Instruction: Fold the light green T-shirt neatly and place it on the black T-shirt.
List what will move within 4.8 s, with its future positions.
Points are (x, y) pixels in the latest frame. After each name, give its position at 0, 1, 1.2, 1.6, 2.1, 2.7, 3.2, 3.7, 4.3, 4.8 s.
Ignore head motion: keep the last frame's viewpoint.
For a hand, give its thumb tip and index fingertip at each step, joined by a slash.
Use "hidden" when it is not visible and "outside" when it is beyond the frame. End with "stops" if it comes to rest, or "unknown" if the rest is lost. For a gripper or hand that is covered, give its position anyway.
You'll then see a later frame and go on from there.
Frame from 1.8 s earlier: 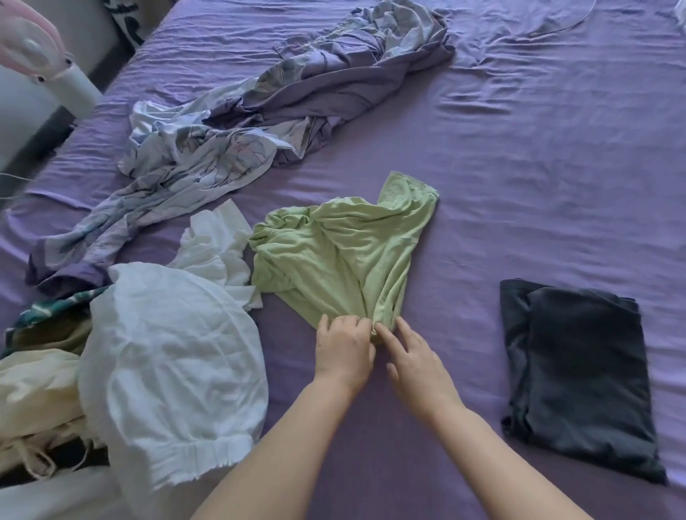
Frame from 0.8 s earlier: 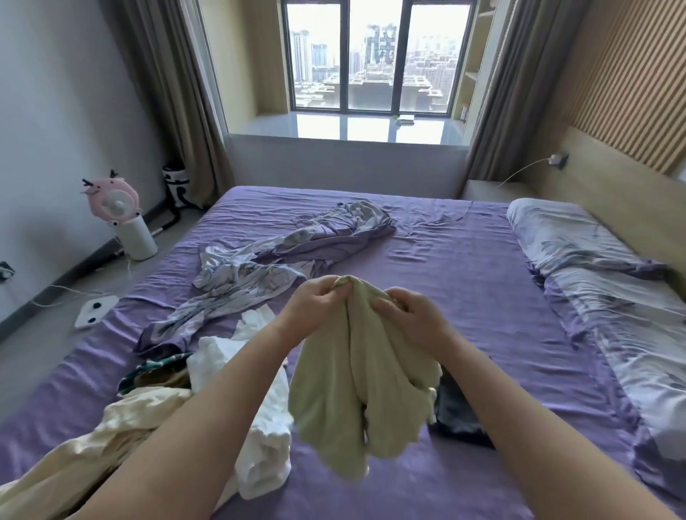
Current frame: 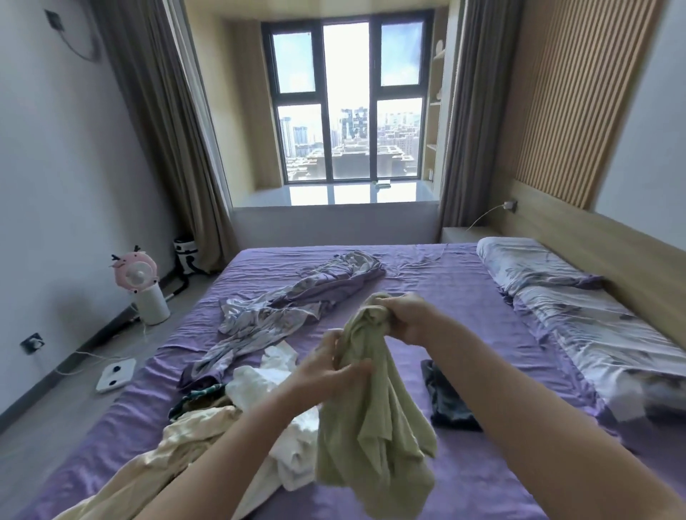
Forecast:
light green T-shirt: (377, 413) (307, 442) (304, 423) (319, 393) (326, 408) (348, 420) (325, 410) (319, 413) (352, 449) (382, 481)
left hand: (372, 363)/(356, 344) (313, 337)/(317, 317) (308, 288)/(302, 285) (284, 233)/(279, 233) (262, 279)/(254, 255) (345, 335)/(343, 323) (297, 277)/(289, 272) (237, 287)/(244, 272) (258, 337)/(259, 338) (300, 319)/(307, 325)
right hand: (370, 306)/(367, 306) (295, 293)/(299, 291) (298, 293)/(308, 276) (339, 340)/(343, 338) (346, 321)/(354, 315) (339, 331)/(340, 320) (384, 371)/(399, 382) (428, 386)/(437, 387) (445, 317)/(439, 320) (456, 326)/(447, 342)

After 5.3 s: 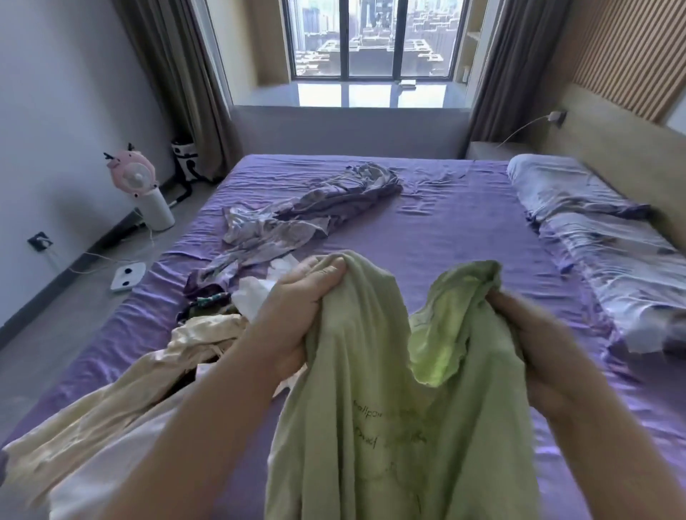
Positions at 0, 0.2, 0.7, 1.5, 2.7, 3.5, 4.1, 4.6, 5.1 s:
light green T-shirt: (405, 429) (388, 439) (386, 446) (399, 432) (399, 432) (399, 432) (377, 438) (368, 430) (362, 422)
pile of white, cream and dark clothes: (188, 370) (188, 370) (188, 370) (252, 326) (189, 344) stops
left hand: (346, 261)/(356, 263) (352, 322)/(355, 325) (363, 327)/(366, 324) (313, 333)/(317, 325) (228, 328)/(236, 316) (311, 357)/(315, 346) (353, 352)/(352, 352) (308, 351)/(309, 340) (320, 328)/(319, 328)
right hand: (473, 290)/(441, 298) (432, 335)/(426, 336) (411, 335)/(411, 334) (300, 348)/(312, 331) (208, 346)/(235, 328) (322, 361)/(330, 345) (402, 365)/(395, 351) (430, 369)/(424, 353) (411, 346)/(406, 340)

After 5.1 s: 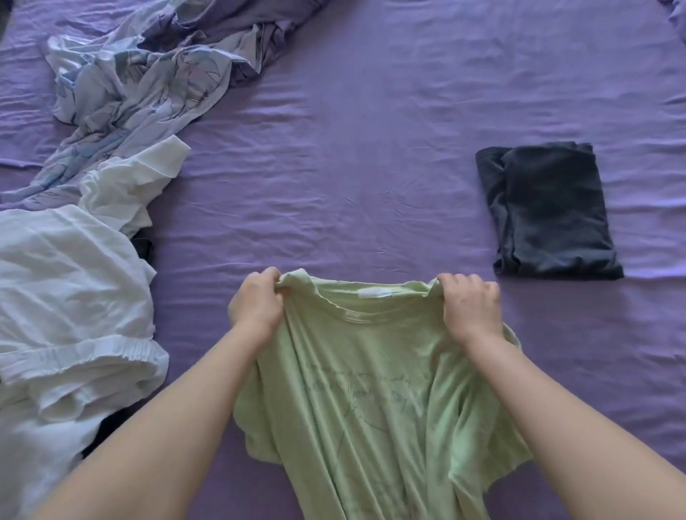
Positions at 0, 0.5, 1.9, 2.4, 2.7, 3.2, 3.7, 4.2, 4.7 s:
light green T-shirt: (375, 407) (362, 395) (406, 426) (434, 378) (442, 379) (437, 395) (384, 386) (384, 386) (357, 389)
left hand: (278, 284)/(277, 281) (310, 300)/(299, 259) (471, 309)/(482, 309) (473, 245)/(482, 246) (486, 258)/(485, 245) (493, 329)/(499, 292) (383, 330)/(392, 294) (238, 333)/(217, 305) (242, 349)/(233, 348)
right hand: (455, 293)/(443, 278) (395, 318)/(383, 277) (493, 388)/(481, 358) (568, 323)/(576, 323) (596, 305)/(610, 283) (496, 400)/(502, 355) (418, 412)/(412, 360) (287, 330)/(264, 302) (261, 274)/(255, 273)

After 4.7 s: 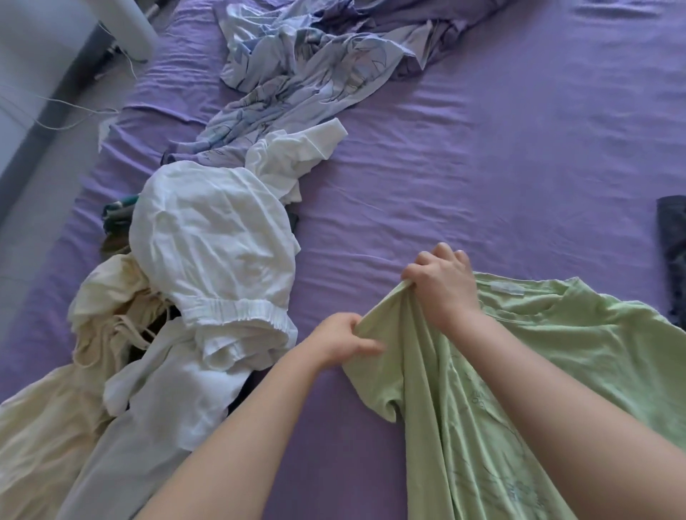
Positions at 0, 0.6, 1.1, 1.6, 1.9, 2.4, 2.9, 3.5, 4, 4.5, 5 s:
light green T-shirt: (525, 429) (498, 416) (517, 416) (502, 414) (501, 414) (501, 413) (515, 413) (525, 429) (526, 454) (505, 473) (499, 461)
left hand: (384, 348)/(372, 344) (290, 300)/(301, 297) (397, 332)/(412, 309) (320, 327)/(330, 290) (306, 322)/(313, 310) (292, 303)/(296, 276) (368, 351)/(377, 317) (392, 370)/(377, 325) (368, 436)/(380, 420) (354, 414)/(373, 408) (359, 416)/(380, 411)
right hand: (413, 278)/(402, 275) (387, 295)/(375, 263) (422, 319)/(422, 290) (353, 308)/(331, 274) (384, 288)/(380, 286) (373, 304)/(368, 293) (393, 321)/(389, 296) (413, 369)/(412, 330) outside outside outside

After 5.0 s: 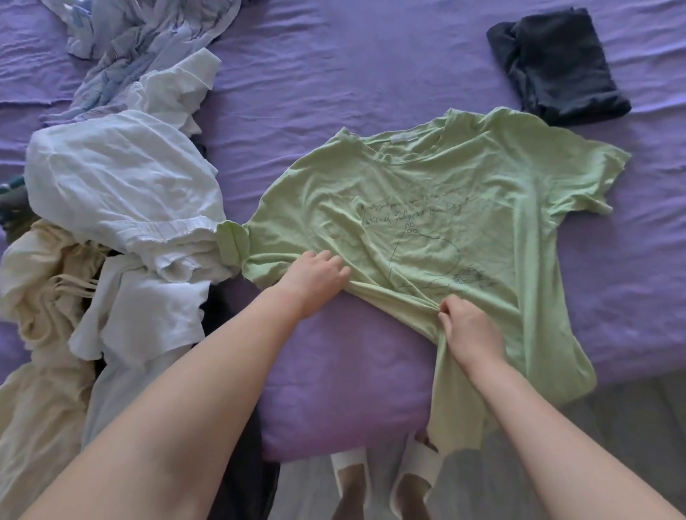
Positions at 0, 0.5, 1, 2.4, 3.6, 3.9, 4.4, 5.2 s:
light green T-shirt: (439, 252) (440, 256) (450, 253) (438, 274) (462, 260) (465, 246) (486, 241) (515, 249)
left hand: (325, 277)/(341, 269) (365, 290)/(376, 291) (398, 383)/(410, 378) (378, 391)/(406, 391) (562, 269)/(574, 273) (568, 235)/(565, 241) (581, 220)/(585, 223) (634, 289)/(625, 289)
right hand: (441, 309)/(445, 309) (452, 364)/(443, 353) (430, 404)/(440, 397) outside/(417, 510) (550, 360)/(549, 369) (545, 356)/(538, 358) (616, 339)/(619, 335) (646, 363)/(658, 365)

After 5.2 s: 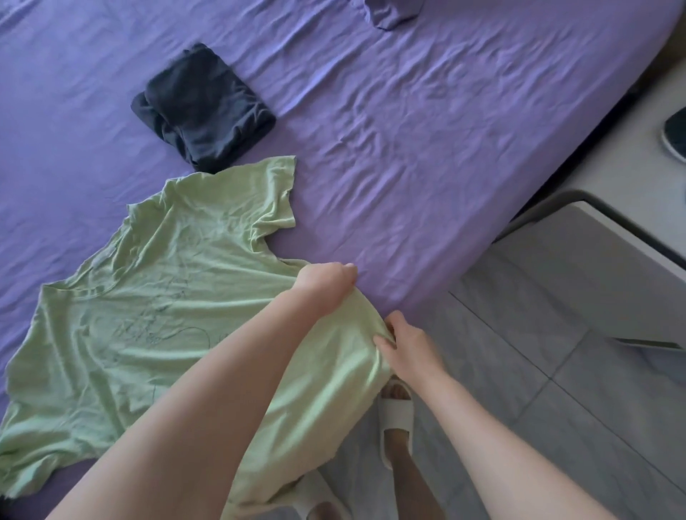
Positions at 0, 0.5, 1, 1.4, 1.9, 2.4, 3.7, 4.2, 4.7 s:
light green T-shirt: (198, 327) (207, 325) (192, 333) (196, 333) (186, 306) (174, 293) (199, 319) (160, 364) (137, 395)
left hand: (342, 277)/(343, 278) (337, 272)/(348, 263) (322, 269)/(336, 248) (240, 219)/(252, 208) (191, 202)/(203, 179) (163, 168)/(174, 166) (225, 463)/(213, 435) outside outside
right hand: (378, 337)/(388, 333) (414, 331)/(416, 330) (365, 294)/(368, 289) (297, 234)/(303, 223) (271, 182)/(261, 172) (268, 153)/(260, 144) (202, 415)/(188, 396) (141, 501)/outside (125, 514)/(128, 517)

